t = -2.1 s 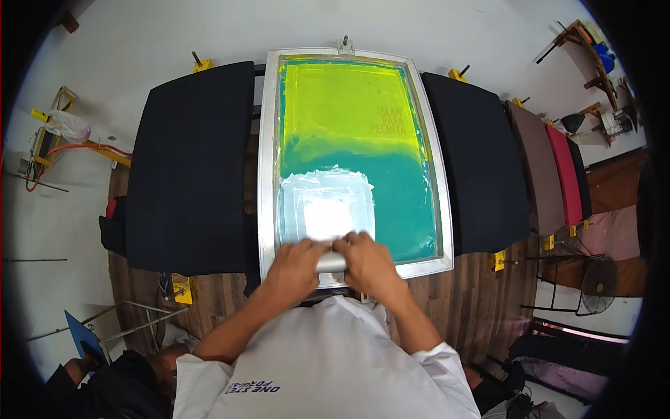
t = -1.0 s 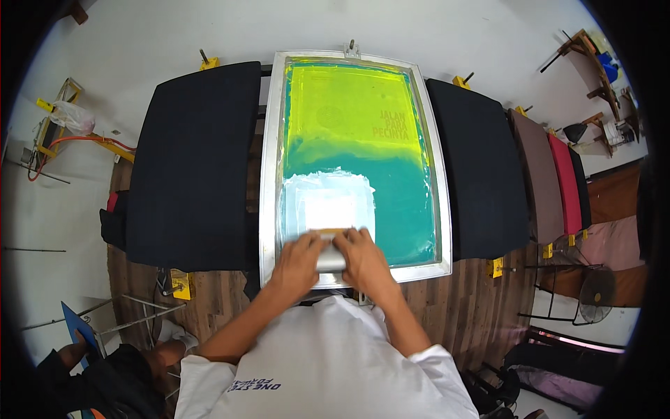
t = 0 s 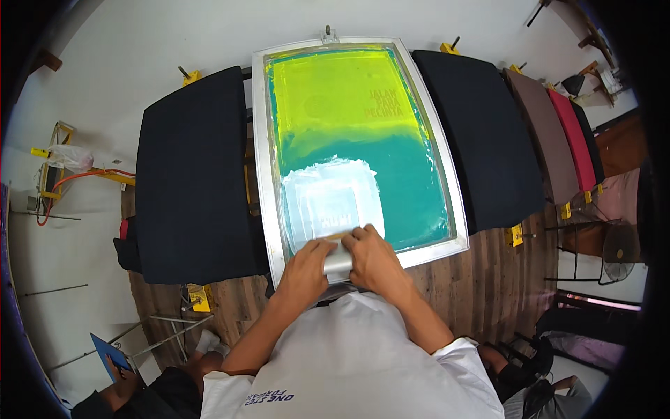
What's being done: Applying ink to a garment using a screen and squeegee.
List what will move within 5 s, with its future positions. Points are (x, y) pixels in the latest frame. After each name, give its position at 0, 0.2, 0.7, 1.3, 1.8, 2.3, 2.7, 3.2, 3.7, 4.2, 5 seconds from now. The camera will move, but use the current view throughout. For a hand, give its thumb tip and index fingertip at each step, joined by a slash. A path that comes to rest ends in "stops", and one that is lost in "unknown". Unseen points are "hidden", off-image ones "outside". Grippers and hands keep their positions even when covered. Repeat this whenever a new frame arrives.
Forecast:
aluminum-handled squeegee: (337, 259) (336, 237) (343, 262) (339, 258) (338, 257) (335, 234) (335, 233) (337, 240) (328, 203) (342, 262) (336, 203)
left hand: (317, 267)/(332, 243) (317, 247)/(331, 230) (320, 278)/(335, 251) (318, 270)/(331, 242) (316, 271)/(331, 243) (315, 253)/(328, 225) (313, 255)/(328, 223) (317, 256)/(331, 231) (308, 209)/(322, 185) (323, 268)/(336, 249) (319, 215)/(328, 198)
right hand: (356, 264)/(349, 245) (354, 243)/(347, 229) (364, 269)/(347, 247) (360, 263)/(348, 245) (360, 264)/(346, 239) (356, 244)/(344, 226) (358, 245)/(342, 221) (360, 253)/(343, 228) (346, 207)/(336, 189) (363, 263)/(348, 248) (354, 212)/(341, 195)

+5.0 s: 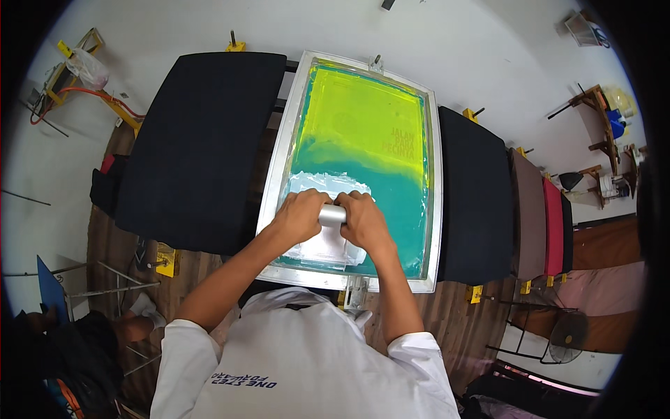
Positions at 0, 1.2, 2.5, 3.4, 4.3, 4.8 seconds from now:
aluminum-handled squeegee: (332, 215) (322, 262) (334, 217) (331, 229) (326, 247) (323, 226)
left hand: (312, 221)/(326, 208) (302, 266)/(319, 251) (315, 219)/(329, 206) (310, 236)/(329, 225) (308, 253)/(327, 238) (303, 229)/(323, 215)
right hand: (345, 228)/(338, 210) (336, 273)/(332, 252) (349, 225)/(342, 209) (347, 245)/(344, 230) (336, 272)/(333, 240) (336, 240)/(336, 219)

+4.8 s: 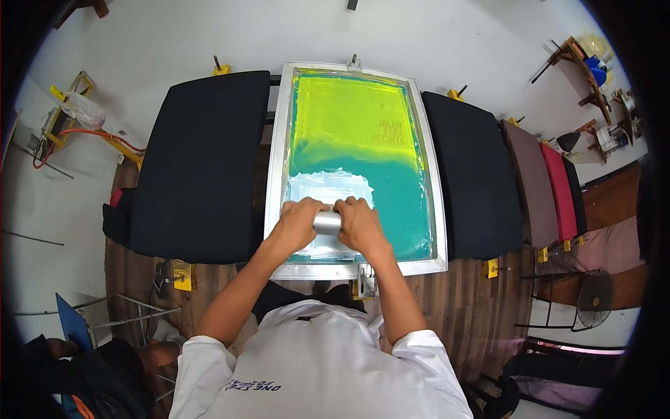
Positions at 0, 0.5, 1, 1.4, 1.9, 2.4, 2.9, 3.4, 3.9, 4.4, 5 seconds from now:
aluminum-handled squeegee: (328, 221) (333, 216) (334, 259) (336, 207) (341, 250) (339, 214) (339, 217) (341, 253) (333, 252) (334, 199) (337, 260)
left hand: (309, 226)/(325, 210) (317, 225)/(330, 212) (315, 258)/(330, 244) (318, 211)/(330, 201) (318, 252)/(334, 236) (319, 218)/(334, 202) (320, 220)/(331, 206) (321, 256)/(331, 246) (312, 256)/(328, 237) (317, 205)/(328, 194) (315, 262)/(330, 247)
right hand: (342, 232)/(339, 213) (349, 227)/(342, 212) (351, 264)/(341, 243) (350, 214)/(342, 199) (358, 257)/(344, 236) (352, 222)/(343, 202) (350, 226)/(343, 207) (354, 258)/(346, 243) (348, 263)/(340, 238) (348, 207)/(341, 193) (350, 264)/(342, 247)

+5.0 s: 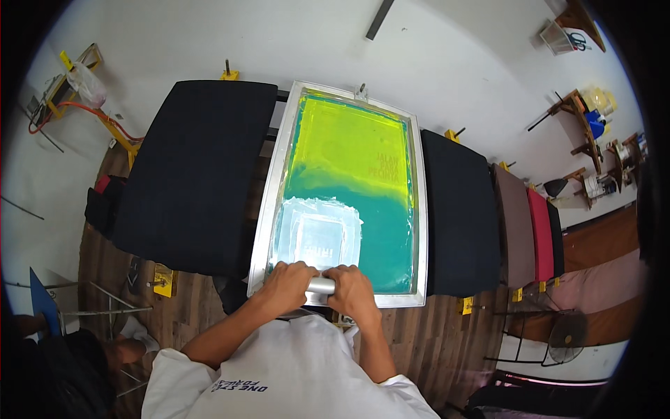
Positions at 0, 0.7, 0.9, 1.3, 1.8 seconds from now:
aluminum-handled squeegee: (321, 285) (321, 274) (327, 224) (323, 232) (320, 265)
left hand: (300, 285)/(316, 272) (301, 273)/(316, 262) (308, 232)/(318, 224) (304, 237)/(318, 225) (299, 269)/(315, 254)
right hand: (334, 290)/(328, 273) (335, 279)/(327, 263) (342, 236)/(332, 224) (335, 241)/(330, 226) (333, 275)/(327, 256)

